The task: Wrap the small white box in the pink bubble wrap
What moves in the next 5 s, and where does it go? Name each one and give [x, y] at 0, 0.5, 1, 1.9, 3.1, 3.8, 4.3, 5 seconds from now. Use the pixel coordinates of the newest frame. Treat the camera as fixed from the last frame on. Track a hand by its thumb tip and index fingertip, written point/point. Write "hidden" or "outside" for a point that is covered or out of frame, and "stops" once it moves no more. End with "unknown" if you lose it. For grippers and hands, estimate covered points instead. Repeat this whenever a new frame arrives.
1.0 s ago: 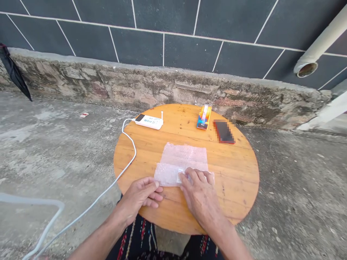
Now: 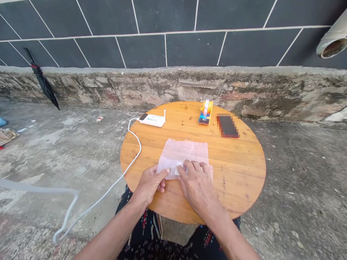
left hand: [172, 169]/[167, 174] [175, 169]/[172, 171] [174, 169]/[173, 170] [168, 165]/[167, 172] [177, 170]/[176, 173] [177, 175]/[182, 177] [177, 178]/[186, 177] [180, 173]/[184, 179]
right hand: [182, 175]/[179, 171] [182, 175]/[179, 171] [182, 176]/[178, 171] [181, 175]/[178, 170] [182, 175]/[178, 172] [188, 177]/[183, 155] [188, 177]/[181, 157] [212, 178]/[215, 168]

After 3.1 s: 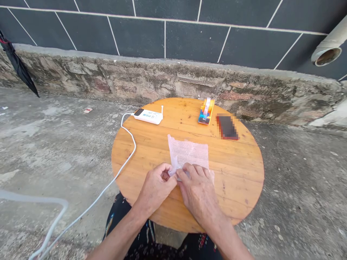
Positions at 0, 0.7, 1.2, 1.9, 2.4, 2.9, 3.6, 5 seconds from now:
left hand: [177, 175]/[175, 177] [177, 180]/[182, 183] [177, 184]/[187, 184] [180, 179]/[185, 185] [179, 179]/[190, 180] [178, 180]/[190, 184] [184, 180]/[189, 186] [178, 181]/[188, 186]
right hand: [182, 180]/[178, 176] [188, 182]/[184, 159] [189, 182]/[181, 160] [215, 184]/[217, 173] [207, 180]/[211, 170] [209, 183]/[209, 185] [204, 180]/[208, 172] [190, 179]/[192, 169]

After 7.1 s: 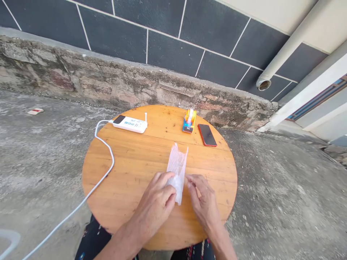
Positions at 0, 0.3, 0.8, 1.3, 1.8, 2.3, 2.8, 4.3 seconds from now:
right hand: [192, 184]/[184, 179] [188, 175]/[178, 172] [190, 171]/[179, 169] [187, 170]/[180, 172] [179, 170]/[174, 175] [177, 170]/[173, 176] [190, 171]/[184, 171] [182, 209]/[181, 186]

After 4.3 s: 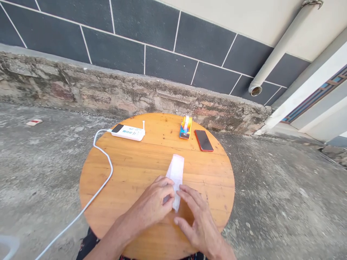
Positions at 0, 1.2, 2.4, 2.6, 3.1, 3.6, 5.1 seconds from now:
pink bubble wrap sheet: [176, 179] [173, 188] [171, 189] [171, 189] [170, 189] [171, 189] [169, 186]
left hand: [169, 197]/[171, 204] [170, 200]/[171, 207] [169, 194]/[171, 195] [168, 192]/[173, 193] [164, 186]/[170, 188] [165, 181]/[164, 187] [162, 183]/[161, 186]
right hand: [179, 216]/[177, 192] [176, 216]/[174, 200] [171, 219]/[168, 197] [172, 218]/[167, 195] [170, 217]/[166, 198] [170, 218]/[167, 199] [168, 203]/[171, 198]

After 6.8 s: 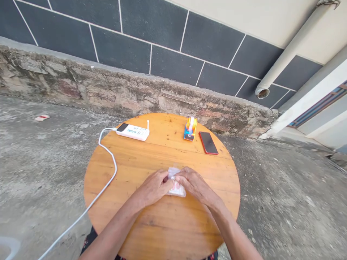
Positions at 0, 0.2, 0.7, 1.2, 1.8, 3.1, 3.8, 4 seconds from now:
pink bubble wrap sheet: [175, 183] [175, 182] [174, 203] [172, 205] [171, 207] [173, 212] stops
small white box: [176, 186] [175, 184] [174, 207] [171, 210] [172, 211] [173, 217] stops
left hand: [172, 180]/[171, 187] [171, 178]/[174, 178] [167, 199]/[172, 198] [169, 207]/[174, 201] [168, 210]/[173, 201] [168, 215]/[176, 208] stops
right hand: [177, 176]/[176, 185] [178, 173]/[176, 174] [179, 201]/[175, 197] [185, 188]/[180, 188] [182, 194]/[179, 198] [187, 204]/[182, 205] [181, 195]/[179, 200] [179, 192]/[184, 204]

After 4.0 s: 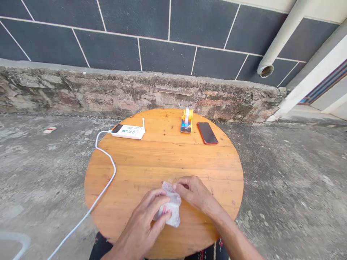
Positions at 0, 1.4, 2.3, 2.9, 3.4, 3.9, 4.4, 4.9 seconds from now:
left hand: [165, 210]/[172, 203] [166, 211]/[173, 204] [170, 205]/[171, 183] [171, 205]/[175, 192] [170, 205]/[175, 191] [169, 205]/[175, 191] [168, 205]/[172, 192] [169, 204]/[171, 191]
right hand: [176, 185]/[182, 197] [178, 195]/[170, 199] [178, 205]/[169, 197] [176, 200]/[175, 188] [177, 206]/[176, 188] [172, 184]/[171, 186] [174, 189]/[174, 196] [174, 197]/[169, 202]

